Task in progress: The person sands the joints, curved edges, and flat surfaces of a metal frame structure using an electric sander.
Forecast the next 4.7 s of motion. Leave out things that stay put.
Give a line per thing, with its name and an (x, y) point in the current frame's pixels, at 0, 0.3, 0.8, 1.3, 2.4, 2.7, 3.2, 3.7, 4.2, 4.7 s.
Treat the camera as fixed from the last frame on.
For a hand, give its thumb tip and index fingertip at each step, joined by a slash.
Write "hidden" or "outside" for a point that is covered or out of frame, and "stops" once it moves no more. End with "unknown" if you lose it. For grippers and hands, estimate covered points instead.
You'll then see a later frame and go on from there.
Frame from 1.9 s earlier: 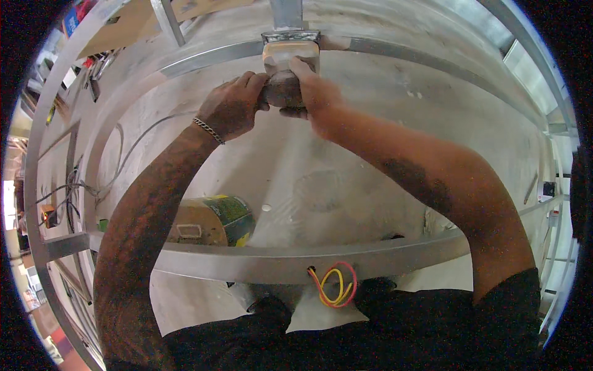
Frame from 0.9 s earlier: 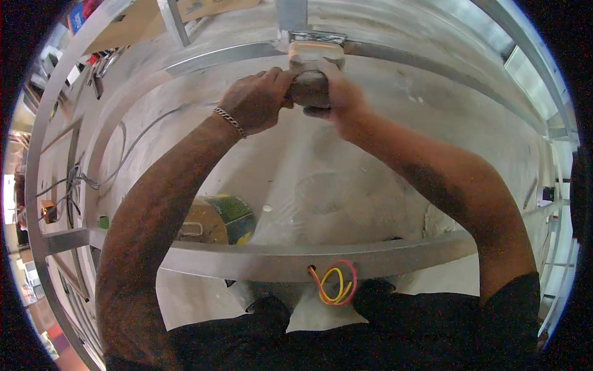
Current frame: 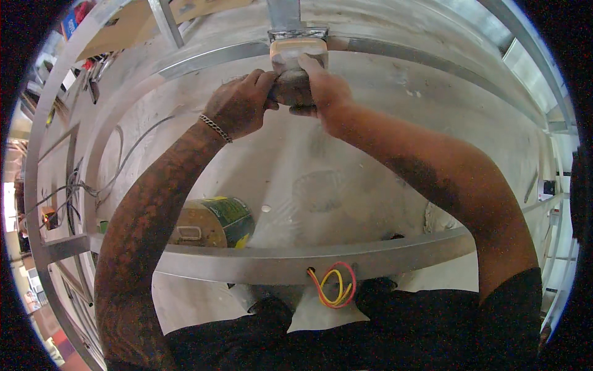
orange and gray electric palm sander: (296, 67) (290, 64) (284, 66) (290, 64) (284, 65) (283, 69) (287, 72) (296, 73) (290, 74) (268, 76)
left hand: (272, 103)/(273, 75) (265, 100)/(268, 79) (261, 104)/(261, 83) (264, 104)/(265, 82) (261, 102)/(261, 81) (261, 109)/(259, 88) (268, 109)/(263, 92) (276, 109)/(271, 90) (267, 109)/(268, 91) (245, 113)/(247, 93)
right hand: (302, 54)/(294, 74) (288, 54)/(289, 72) (283, 58)/(281, 80) (286, 55)/(287, 78) (282, 58)/(281, 77) (280, 74)/(281, 72) (283, 69)/(288, 86) (294, 71)/(297, 82) (281, 79)/(288, 83) (264, 84)/(276, 83)

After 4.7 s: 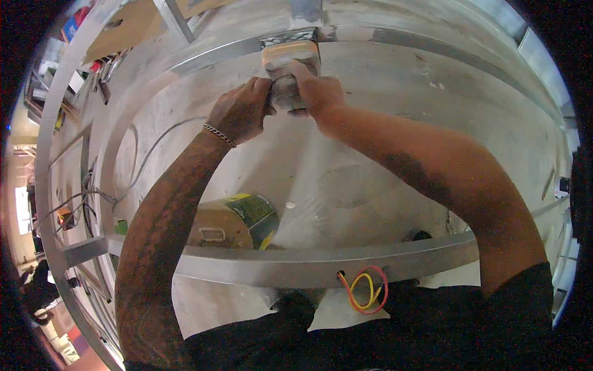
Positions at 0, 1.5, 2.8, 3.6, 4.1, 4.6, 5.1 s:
orange and gray electric palm sander: (288, 69) (317, 68) (341, 66) (328, 68) (319, 67) (311, 67) (313, 63)
left hand: (267, 108)/(268, 87) (294, 105)/(291, 85) (320, 103)/(319, 81) (311, 108)/(304, 88) (299, 110)/(299, 90) (298, 108)/(291, 94) (300, 104)/(292, 90)
right hand: (285, 77)/(296, 76) (313, 65)/(317, 77) (345, 58)/(340, 72) (325, 66)/(332, 78) (316, 75)/(325, 75) (313, 71)/(318, 69) (314, 64)/(315, 66)

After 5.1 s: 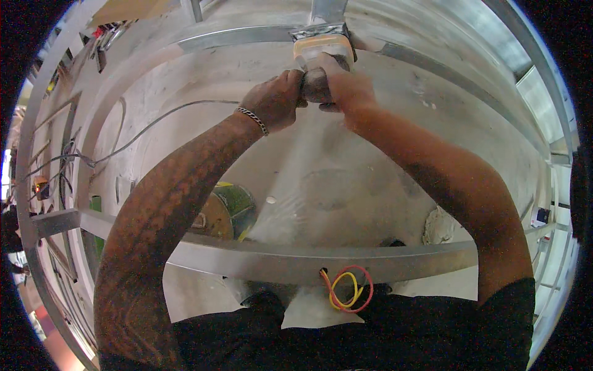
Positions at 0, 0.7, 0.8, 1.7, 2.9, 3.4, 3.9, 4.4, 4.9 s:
orange and gray electric palm sander: (321, 63) (345, 64) (347, 64) (319, 67) (288, 69) (280, 67) (286, 66) stops
left hand: (299, 100)/(295, 86) (312, 94)/(319, 79) (315, 95)/(322, 78) (289, 100)/(290, 84) (263, 108)/(262, 96) (255, 112)/(256, 93) (268, 108)/(261, 92) stops
right hand: (322, 64)/(321, 66) (335, 83)/(347, 61) (336, 74)/(343, 61) (316, 78)/(316, 70) (278, 67)/(286, 86) (270, 65)/(290, 84) (280, 65)/(296, 85) (283, 65)/(293, 86) (279, 67)/(294, 83)

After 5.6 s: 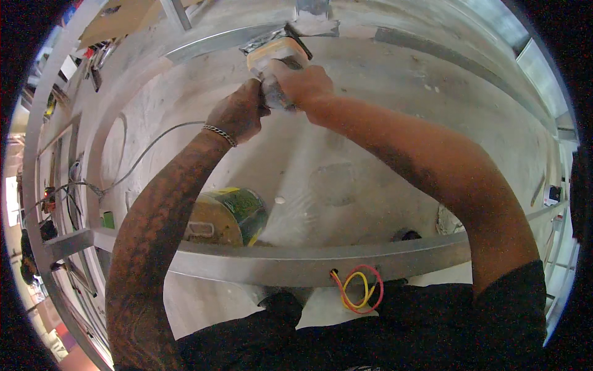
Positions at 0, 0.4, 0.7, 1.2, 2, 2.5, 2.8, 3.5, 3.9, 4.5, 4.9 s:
orange and gray electric palm sander: (277, 67) (275, 65) (280, 66) (296, 71) (305, 57) (280, 107) (308, 81) (301, 82) (302, 75) (301, 70) (297, 69)
left hand: (262, 108)/(255, 94) (262, 111)/(255, 95) (267, 110)/(260, 94) (275, 107)/(275, 93) (325, 96)/(329, 81) (286, 148)/(294, 137) (281, 83)/(309, 88) (277, 79)/(300, 81) (287, 75)/(300, 75) (282, 68)/(300, 71) (281, 66)/(299, 68)
right hand: (266, 71)/(287, 85) (266, 64)/(286, 84) (271, 65)/(290, 82) (294, 99)/(302, 83) (318, 67)/(315, 67) (270, 109)/(320, 90) (294, 83)/(346, 68) (292, 121)/(315, 82) (293, 114)/(306, 67) (293, 110)/(300, 62) (293, 107)/(298, 62)

